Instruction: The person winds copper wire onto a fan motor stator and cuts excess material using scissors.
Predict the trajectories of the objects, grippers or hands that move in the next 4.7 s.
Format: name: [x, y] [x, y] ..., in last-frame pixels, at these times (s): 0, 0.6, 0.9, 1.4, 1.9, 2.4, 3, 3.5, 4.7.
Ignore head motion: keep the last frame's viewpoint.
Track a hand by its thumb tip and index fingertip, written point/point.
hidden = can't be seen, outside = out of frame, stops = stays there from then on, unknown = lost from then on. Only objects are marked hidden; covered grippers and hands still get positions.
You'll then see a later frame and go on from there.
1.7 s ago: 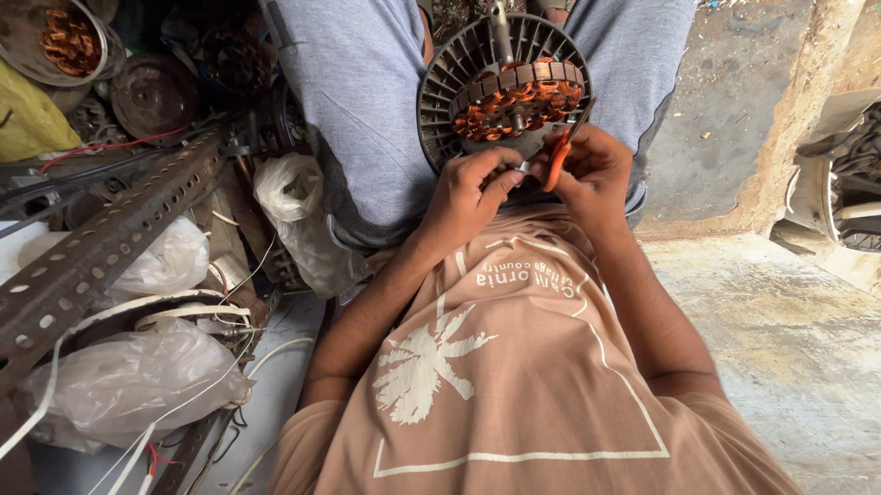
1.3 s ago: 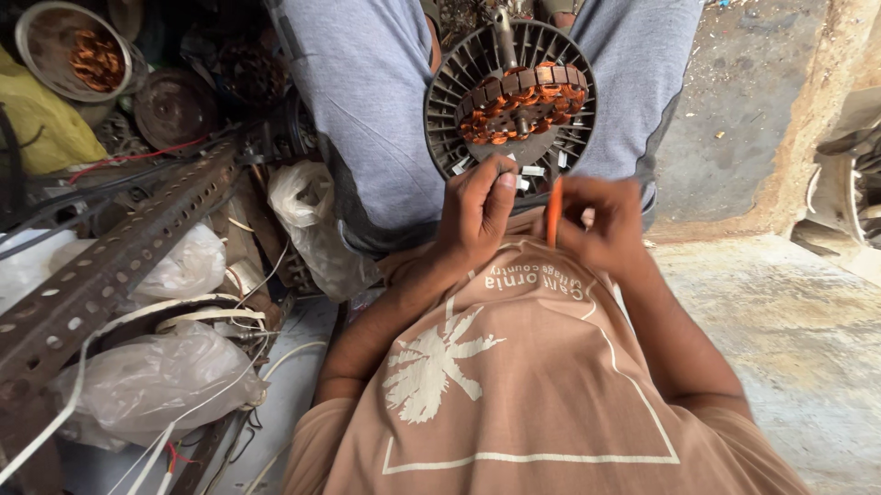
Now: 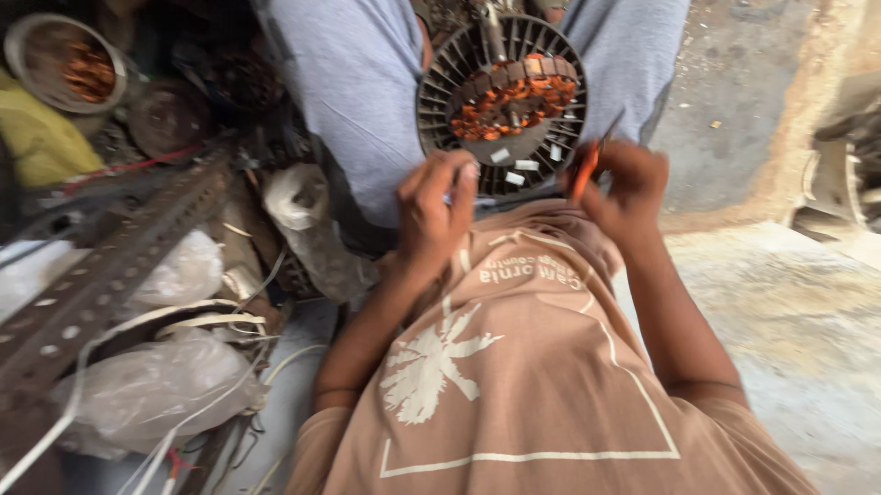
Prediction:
orange-handled scissors: [593, 157] [559, 155] [572, 170] [535, 224] [540, 226] [535, 205] [550, 160] [547, 166] [529, 212]
small white insulation piece: hidden hidden [525, 196] [510, 181] [519, 188] hidden hidden hidden hidden
left hand: [471, 169]/[471, 166] [472, 174]/[466, 164] [529, 206]/[524, 197] [502, 182]/[504, 183] [517, 189]/[516, 189] [489, 181]/[488, 184] [482, 171]/[475, 161] [507, 182]/[511, 171] [510, 175]/[512, 182]
right hand: [562, 182]/[571, 161] [556, 165]/[566, 143] [532, 204]/[552, 171] [525, 259]/[519, 219] [542, 264]/[530, 224] [546, 228]/[538, 203] [552, 173]/[554, 145] [542, 176]/[550, 152] [517, 253]/[521, 205]

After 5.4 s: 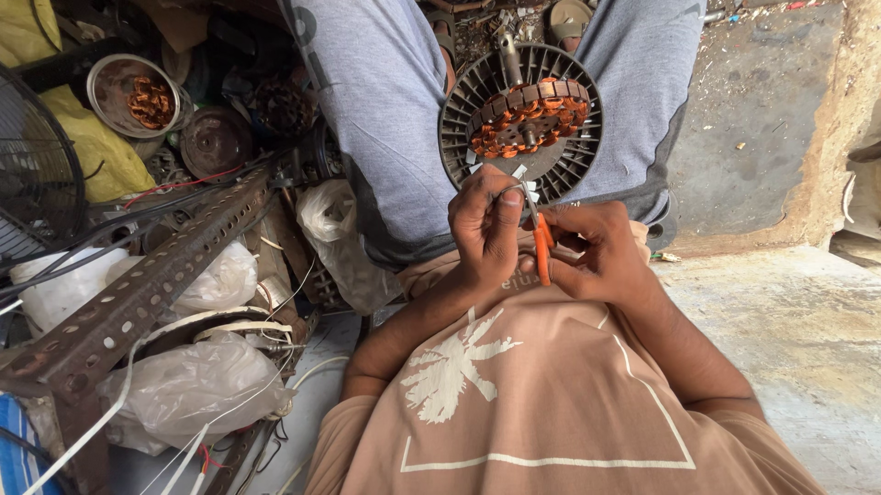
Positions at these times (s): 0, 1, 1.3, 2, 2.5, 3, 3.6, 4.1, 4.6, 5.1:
orange-handled scissors: [540, 227] [519, 180] [523, 178] [538, 183] [567, 197] [558, 240] [565, 231] [527, 187] [581, 174] [594, 170]
small white insulation piece: hidden hidden hidden hidden hidden hidden hidden hidden [523, 200] [550, 205]
left hand: [515, 189]/[519, 199] [469, 188]/[466, 178] [504, 203]/[495, 186] [507, 198]/[510, 180] [521, 199]/[519, 204] [537, 211]/[532, 213] [524, 206]/[520, 215] [477, 180]/[465, 169] [510, 202]/[503, 187] [540, 205]/[537, 194]
right hand: [533, 263]/[530, 221] [521, 188]/[527, 162] [521, 190]/[531, 167] [529, 198]/[541, 174] [536, 217]/[554, 191] [552, 284]/[545, 239] [571, 253]/[577, 241] [535, 201]/[542, 178] [552, 193]/[569, 170] [563, 199]/[570, 175]

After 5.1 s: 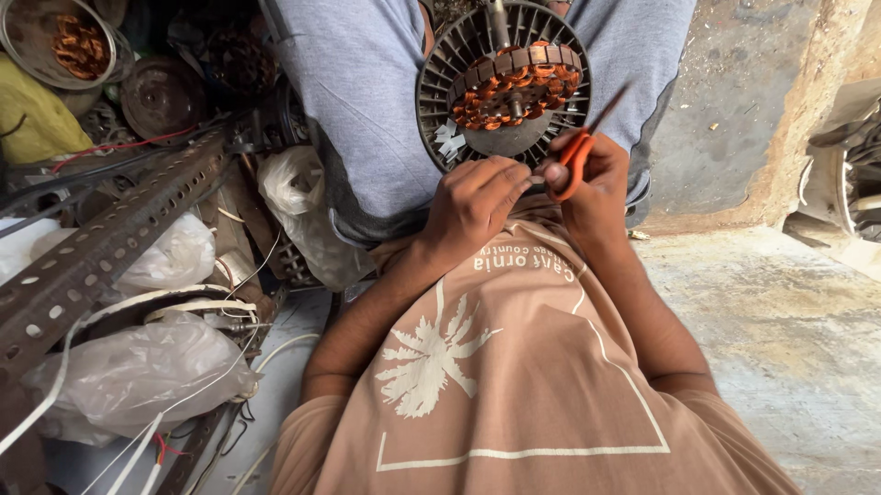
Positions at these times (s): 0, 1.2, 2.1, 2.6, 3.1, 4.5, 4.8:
orange-handled scissors: [582, 142] [569, 129] [549, 149] [525, 192] [521, 190] [597, 143] [561, 132]
small white insulation piece: [535, 179] [517, 165] [506, 164] [503, 147] [502, 152] [456, 143] hidden
left hand: [525, 179]/[523, 167] [515, 171]/[513, 150] [510, 167]/[508, 158] [497, 148]/[498, 154] [498, 156]/[499, 162] [464, 156]/[459, 144] [456, 150]/[451, 135]
right hand: [549, 172]/[558, 147] [535, 162]/[545, 136] [520, 164]/[537, 142] [508, 226]/[520, 193] [510, 227]/[513, 192] [567, 159]/[580, 144] [564, 145]/[572, 125]

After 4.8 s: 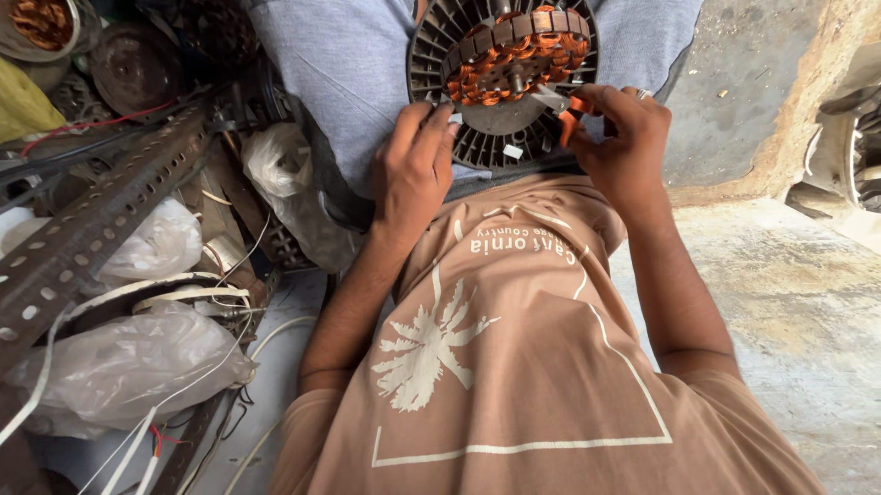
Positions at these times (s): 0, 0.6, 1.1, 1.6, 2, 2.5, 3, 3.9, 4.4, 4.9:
orange-handled scissors: [569, 109] [557, 152] [525, 194] [522, 184] [524, 180] [566, 158] [561, 156] [576, 159] [542, 194] [540, 187]
small white insulation piece: [512, 151] [521, 155] [508, 138] [501, 135] [498, 133] hidden hidden hidden hidden hidden
small white insulation piece: hidden hidden [526, 152] [526, 152] [526, 152] [526, 152] [515, 161] [539, 168] [536, 165] [532, 149]
left hand: [455, 131]/[449, 114] [519, 168]/[516, 174] [503, 143]/[505, 151] [499, 143]/[499, 155] [493, 140]/[498, 157] [446, 130]/[445, 117] [506, 157]/[507, 154] [538, 177]/[533, 169] [521, 143]/[518, 140] [516, 141]/[514, 135]
right hand: [571, 123]/[580, 101] [531, 180]/[542, 154] [510, 230]/[518, 179] [512, 225]/[517, 182] [516, 212]/[522, 178] [569, 168]/[579, 141] [557, 168]/[569, 144] [536, 184]/[559, 154] [525, 235]/[531, 190] [531, 225]/[535, 197]

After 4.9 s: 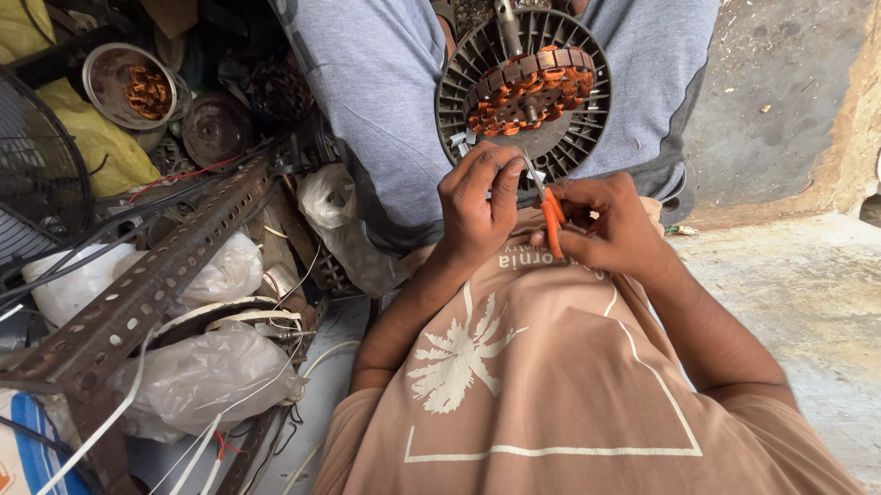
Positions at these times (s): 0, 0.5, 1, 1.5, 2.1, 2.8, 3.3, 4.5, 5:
orange-handled scissors: [546, 201] [550, 204] [533, 184] [573, 163] [583, 172] [554, 213] [557, 215] stops
left hand: [519, 159]/[517, 154] [516, 158]/[520, 155] [470, 158]/[468, 147] [510, 185]/[508, 171] [518, 187]/[526, 173] [527, 183]/[522, 170] [528, 183]/[525, 176] stops
right hand: [539, 236]/[543, 211] [544, 236]/[555, 217] [548, 192]/[546, 169] [551, 175]/[567, 158] [564, 190]/[571, 169] [553, 245]/[556, 221] [555, 253]/[569, 239] [568, 251]/[566, 233] [569, 250]/[567, 231]

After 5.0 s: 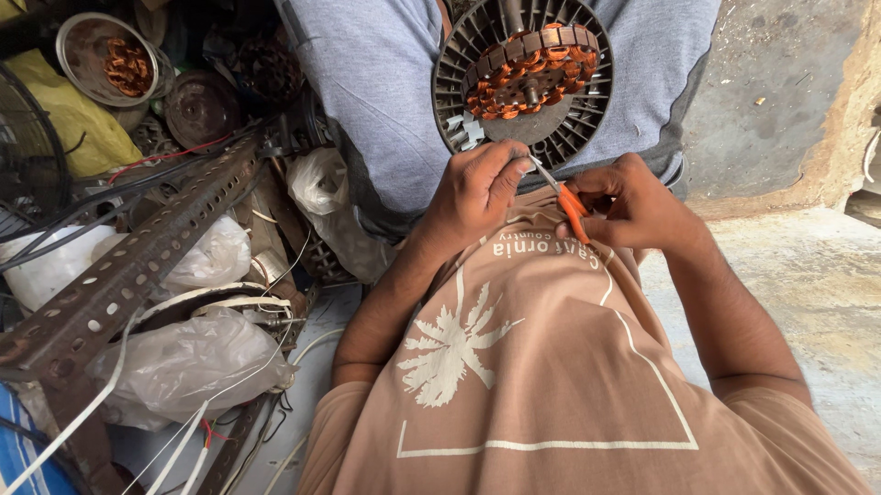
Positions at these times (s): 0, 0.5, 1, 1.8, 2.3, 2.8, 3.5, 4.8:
orange-handled scissors: [563, 195] [514, 178] [511, 171] [579, 143] [579, 158] [580, 185] [538, 211] [572, 105]
copper-wound fan stator: [531, 70] [531, 70] [531, 70] [531, 70] [531, 70] [531, 70] [531, 70] [514, 78]
small white insulation piece: hidden hidden hidden hidden hidden [529, 198] [510, 176] [478, 157]
left hand: [526, 165]/[525, 158] [449, 135]/[453, 117] [471, 155]/[472, 136] [521, 186]/[511, 178] [518, 173]/[523, 169] [536, 206]/[531, 190] [506, 178]/[513, 191] [480, 162]/[476, 161]
right hand: [568, 231]/[567, 213] [527, 187]/[524, 165] [515, 181]/[522, 158] [555, 163]/[570, 141] [553, 177]/[565, 158] [547, 197]/[564, 177] [532, 246]/[536, 219] [565, 104]/[578, 103]

